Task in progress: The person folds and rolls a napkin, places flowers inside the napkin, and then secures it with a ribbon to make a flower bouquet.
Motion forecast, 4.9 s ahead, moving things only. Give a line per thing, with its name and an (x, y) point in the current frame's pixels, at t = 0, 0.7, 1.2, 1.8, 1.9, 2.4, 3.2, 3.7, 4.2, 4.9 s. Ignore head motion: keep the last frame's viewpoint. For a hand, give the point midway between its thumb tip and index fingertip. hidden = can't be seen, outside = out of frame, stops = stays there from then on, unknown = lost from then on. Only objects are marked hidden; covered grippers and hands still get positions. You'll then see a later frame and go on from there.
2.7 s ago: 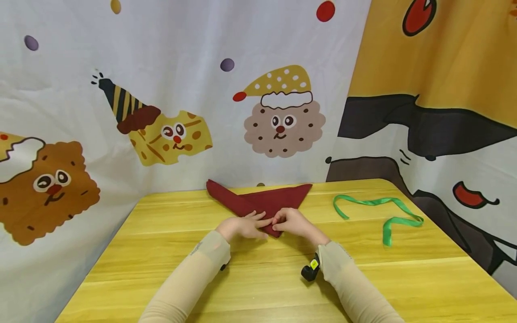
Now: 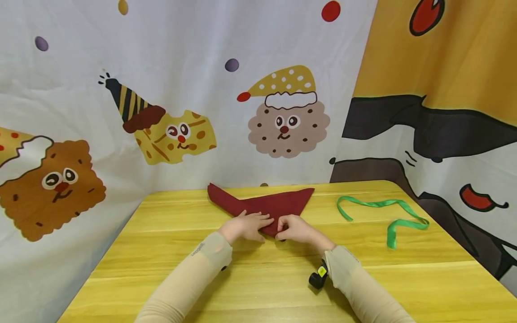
left hand: (271, 232) (271, 229) (270, 229) (269, 230) (269, 230) (268, 231) (270, 225) (271, 222) (276, 216) (283, 225)
right hand: (279, 237) (283, 234) (282, 232) (280, 231) (280, 231) (280, 231) (279, 228) (281, 224) (286, 218) (291, 214)

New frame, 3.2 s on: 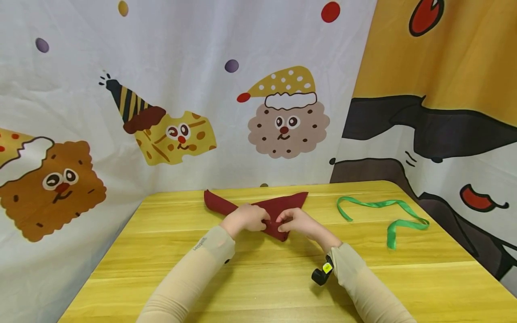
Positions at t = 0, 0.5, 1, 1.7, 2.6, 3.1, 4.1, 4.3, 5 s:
left hand: (270, 226) (271, 223) (276, 216) (283, 226) (287, 225) unknown
right hand: (278, 229) (281, 225) (286, 219) (291, 214) (293, 214) (292, 216) (290, 220) (288, 222) (286, 226)

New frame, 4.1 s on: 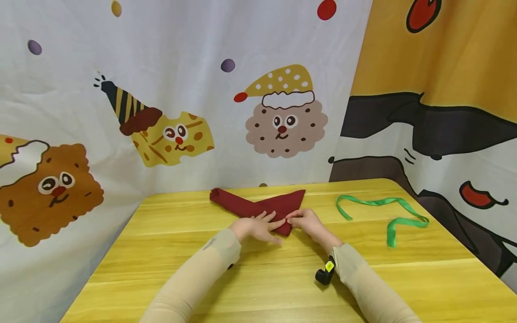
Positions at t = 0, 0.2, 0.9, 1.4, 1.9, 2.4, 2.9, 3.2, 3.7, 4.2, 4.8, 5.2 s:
right hand: (289, 220) (287, 222) (285, 226) (286, 224) (284, 224) (284, 227) (286, 230) (285, 230) (284, 229) (280, 236) (283, 232) (284, 232)

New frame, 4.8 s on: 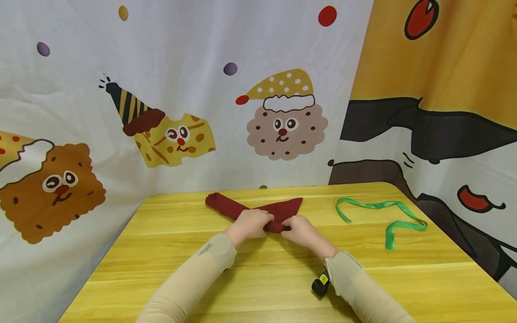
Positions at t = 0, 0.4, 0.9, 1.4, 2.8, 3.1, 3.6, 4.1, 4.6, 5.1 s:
left hand: (271, 231) (268, 229) (273, 230) (279, 223) (287, 230) (288, 231) (287, 233) (286, 232) (283, 231) (281, 225)
right hand: (282, 234) (284, 234) (284, 232) (286, 228) (289, 221) (290, 222) (288, 225) stops

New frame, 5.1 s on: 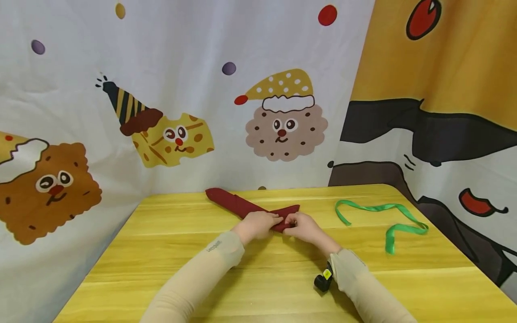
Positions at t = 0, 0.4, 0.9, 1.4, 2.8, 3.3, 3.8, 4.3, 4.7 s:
left hand: (280, 227) (278, 227) (277, 223) (284, 214) unknown
right hand: (286, 231) (286, 232) (288, 228) (291, 220) (296, 212) (290, 224) (291, 225) (291, 227) (292, 230)

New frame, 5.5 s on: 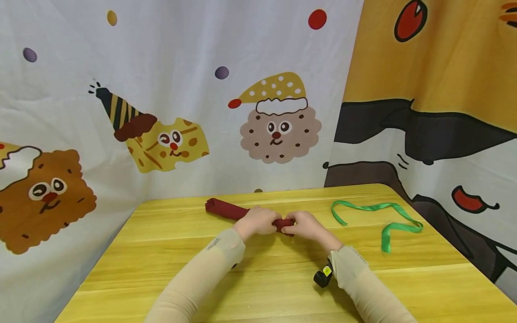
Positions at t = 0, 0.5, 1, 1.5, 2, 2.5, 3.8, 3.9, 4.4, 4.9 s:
dark red cloth napkin: (248, 216) (248, 216) (251, 213) (253, 211) (253, 210) (255, 212) (253, 229) (254, 230) (258, 237) (261, 243)
left hand: (278, 229) (282, 223) (283, 215) (285, 223) (286, 231) (284, 235) (264, 258) (264, 259) (263, 268) (264, 278)
right hand: (286, 231) (285, 228) (288, 222) (290, 213) (291, 218) (289, 225) (272, 256) (273, 259) (273, 272) (276, 282)

